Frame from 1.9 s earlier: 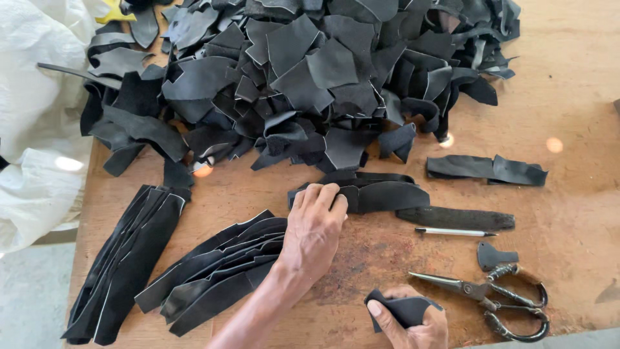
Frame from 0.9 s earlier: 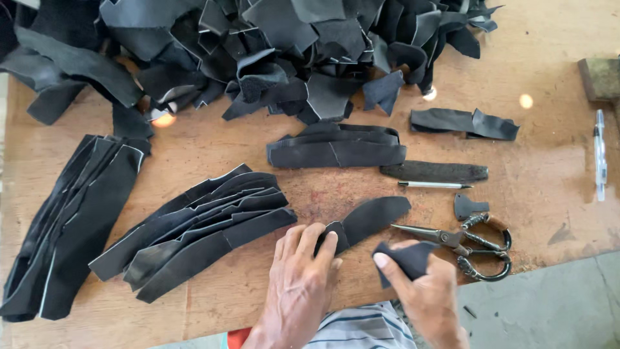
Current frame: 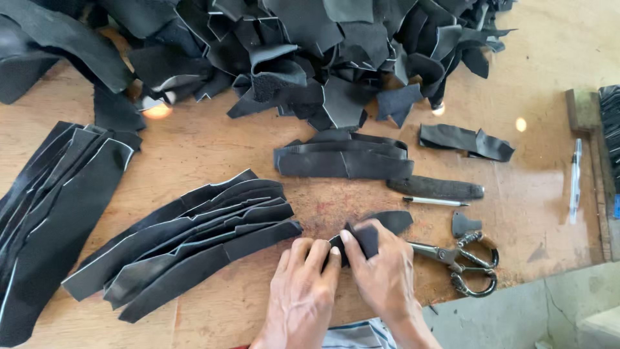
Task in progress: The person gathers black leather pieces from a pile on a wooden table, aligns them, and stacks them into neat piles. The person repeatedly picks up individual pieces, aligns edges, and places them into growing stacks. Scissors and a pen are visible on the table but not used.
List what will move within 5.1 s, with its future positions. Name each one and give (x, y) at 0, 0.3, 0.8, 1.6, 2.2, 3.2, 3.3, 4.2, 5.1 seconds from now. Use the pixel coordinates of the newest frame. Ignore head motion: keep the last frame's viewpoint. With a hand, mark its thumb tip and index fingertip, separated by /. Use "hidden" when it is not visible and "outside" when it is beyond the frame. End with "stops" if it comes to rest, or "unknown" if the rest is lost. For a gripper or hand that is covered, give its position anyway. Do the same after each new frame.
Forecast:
small black leather scrap: (364, 240) (370, 239) (366, 238) (362, 275) (356, 274) (386, 275) (373, 253) (372, 255) (364, 245)
black leather strip: (380, 225) (383, 225) (383, 224) (221, 249) stops
black leather strip: (344, 164) (344, 164) (344, 164) (344, 164) (344, 164) (359, 256) (347, 254) stops
left hand: (330, 274)/(333, 246) (330, 278)/(333, 246) (334, 277)/(338, 246) (229, 274)/(206, 225) (305, 213)/(301, 170) (337, 261)/(337, 246) (336, 257)/(335, 249) (332, 261)/(333, 254) (332, 257)/(335, 249)
right hand: (350, 243)/(362, 242) (351, 238)/(363, 238) (349, 237)/(361, 235) (337, 271)/(349, 266) (332, 272)/(338, 270) (363, 269)/(372, 265) (354, 256)/(365, 255) (355, 248)/(362, 243) (352, 243)/(361, 238)

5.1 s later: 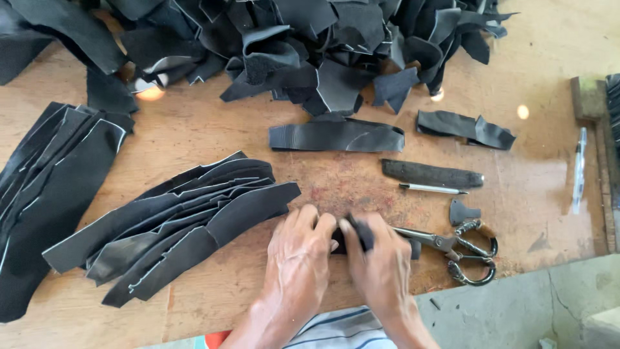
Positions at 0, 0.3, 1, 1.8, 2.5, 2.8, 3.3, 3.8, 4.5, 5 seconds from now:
small black leather scrap: (360, 233) (401, 300) (394, 268) (358, 250) (371, 248) (410, 257) (384, 265) (373, 229) (380, 255) (382, 232)
black leather strip: (340, 241) (357, 242) (352, 241) (224, 234) hidden hidden hidden hidden hidden hidden
black leather strip: (336, 137) (336, 137) (336, 137) (336, 137) (348, 137) (379, 147) (353, 234) (347, 240) (359, 233) (355, 238)
left hand: (327, 243)/(329, 234) (331, 244)/(328, 235) (330, 247)/(329, 233) (189, 257)/(168, 241) (302, 156)/(317, 130) (334, 172)/(343, 160) (329, 269)/(330, 245) (329, 277)/(337, 245) (332, 279)/(343, 243) (334, 282)/(344, 247)
right hand: (348, 230)/(358, 225) (374, 286)/(386, 289) (367, 263)/(381, 255) (330, 250)/(341, 245) (346, 245)/(352, 240) (377, 248)/(383, 244) (361, 260)/(369, 260) (357, 228)/(366, 233) (356, 228)/(370, 229) (361, 223)/(372, 225)

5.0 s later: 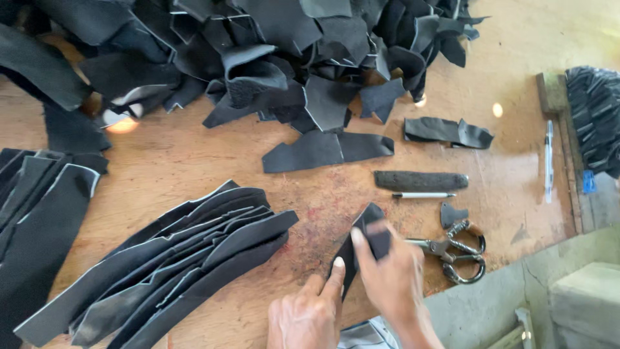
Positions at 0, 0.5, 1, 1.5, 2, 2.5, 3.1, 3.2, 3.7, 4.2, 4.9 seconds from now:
small black leather scrap: (378, 242) (376, 230) (384, 273) (384, 281) (366, 220) (388, 268) (408, 275) (396, 285) (302, 272) (382, 267) (399, 273)
black leather strip: (350, 248) (349, 251) (354, 244) (350, 245) (341, 254) (341, 263) (371, 276) (350, 261) (259, 261) hidden hidden
black leather strip: (329, 150) (329, 150) (329, 150) (329, 150) (329, 150) (329, 150) (329, 150) (329, 150) (329, 150) (337, 160) (342, 243)
left hand: (334, 296)/(341, 260) (332, 300)/(341, 260) (336, 290)/(338, 260) (335, 290)/(336, 259) (332, 288)/(336, 258) (294, 312)/(295, 296) (356, 282)/(358, 272) (320, 288)/(327, 275) (246, 273)/(235, 250) (306, 157)/(305, 149) (317, 270)/(304, 238)
right hand: (356, 235)/(367, 236) (356, 235)/(367, 236) (355, 255)/(364, 252) (366, 275)/(377, 270) (350, 221)/(359, 221) (357, 268)/(365, 265) (387, 267)/(387, 264) (382, 283)/(387, 274) (273, 288)/(285, 282) (353, 271)/(360, 267) (375, 275)/(380, 270)

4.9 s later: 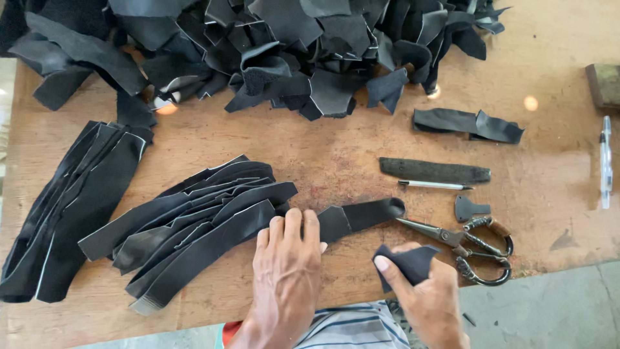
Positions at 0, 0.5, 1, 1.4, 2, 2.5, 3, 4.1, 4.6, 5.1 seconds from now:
small black leather scrap: (409, 264) (366, 228) (349, 210) (353, 220) (349, 208) (378, 241) (356, 213) (337, 212) stops
black leather strip: (341, 220) (343, 216) (338, 217) (343, 217) (342, 216) (343, 220) (338, 220) (261, 239) hidden hidden
fanned stack of black leather strips: (192, 231) (192, 231) (192, 231) (192, 231) (192, 231) (192, 231) (192, 231) (192, 231) (202, 215) (203, 236)
left hand: (320, 247)/(310, 216) (326, 259)/(333, 223) (331, 259)/(333, 224) (329, 257)/(334, 222) (325, 258)/(331, 222) (320, 267)/(331, 246) (325, 268)/(332, 243) (252, 248)/(243, 233) (222, 266)/(154, 189) (200, 289)/(161, 248)
right hand: (383, 263)/(390, 261) (353, 220)/(365, 219) (351, 216)/(361, 216) (350, 213)/(361, 209) (345, 211)/(356, 210) (367, 245)/(377, 243) (353, 227)/(364, 225) (361, 240)/(398, 193) (260, 239)/(228, 148) (293, 242)/(262, 191)

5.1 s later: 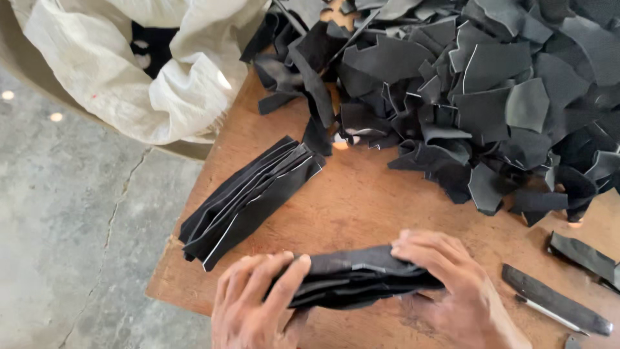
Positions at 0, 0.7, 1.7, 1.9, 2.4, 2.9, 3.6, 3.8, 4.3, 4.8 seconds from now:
fanned stack of black leather strips: (351, 277) (344, 257) (337, 245) (343, 242) (357, 265) (358, 259) (372, 262) (372, 265) (367, 273) (439, 318)
long stack of black leather strips: (250, 202) (250, 202) (310, 304) (362, 281) (355, 281) hidden hidden hidden hidden hidden
left hand: (301, 309)/(297, 264) (331, 281)/(315, 235) (272, 322)/(263, 279) (356, 303)/(362, 268) (323, 299)/(323, 230) (330, 293)/(317, 220) (346, 291)/(333, 219) (336, 284)/(334, 231) (334, 297)/(337, 229) (378, 287)/(391, 258)
right hand: (397, 307)/(395, 251) (365, 279)/(367, 230) (380, 274)/(362, 224) (383, 268)/(368, 226) (378, 302)/(377, 233) (379, 302)/(396, 227) (378, 299)/(392, 225) (382, 299)/(390, 236) (375, 306)/(394, 236) outside/(475, 295)

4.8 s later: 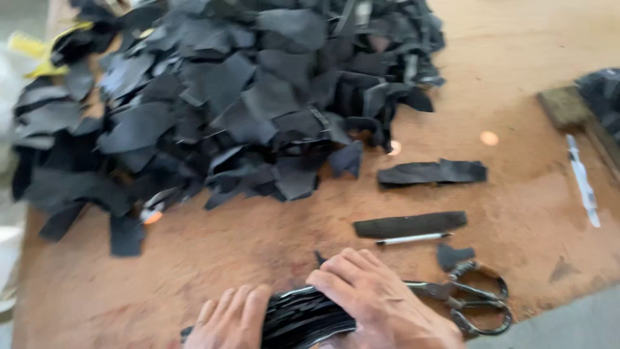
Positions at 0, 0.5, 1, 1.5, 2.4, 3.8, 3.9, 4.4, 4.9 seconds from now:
fanned stack of black leather strips: (298, 318) (479, 255) (557, 164) (513, 178) (575, 185) (573, 195) stops
short bundle of wrinkled black leather strips: (432, 174) (432, 174) (432, 174) (432, 174) (432, 174) (432, 174) (432, 172) (455, 186) (543, 209)
left hand: (268, 314)/(264, 280) (460, 273)/(478, 214) (538, 181)/(571, 132) (493, 186)/(534, 155) (589, 208)/(610, 172) (422, 177)/(422, 158) (422, 181)/(419, 160) (445, 192)/(466, 178) (520, 194)/(554, 191)
right hand: (332, 333)/(313, 277) (503, 285)/(511, 224) (561, 193)/(618, 146) (517, 197)/(555, 177) (564, 212)/(617, 195) (476, 198)/(477, 182) (467, 177)/(469, 158) (471, 195)/(482, 182) (554, 229)/(579, 222)

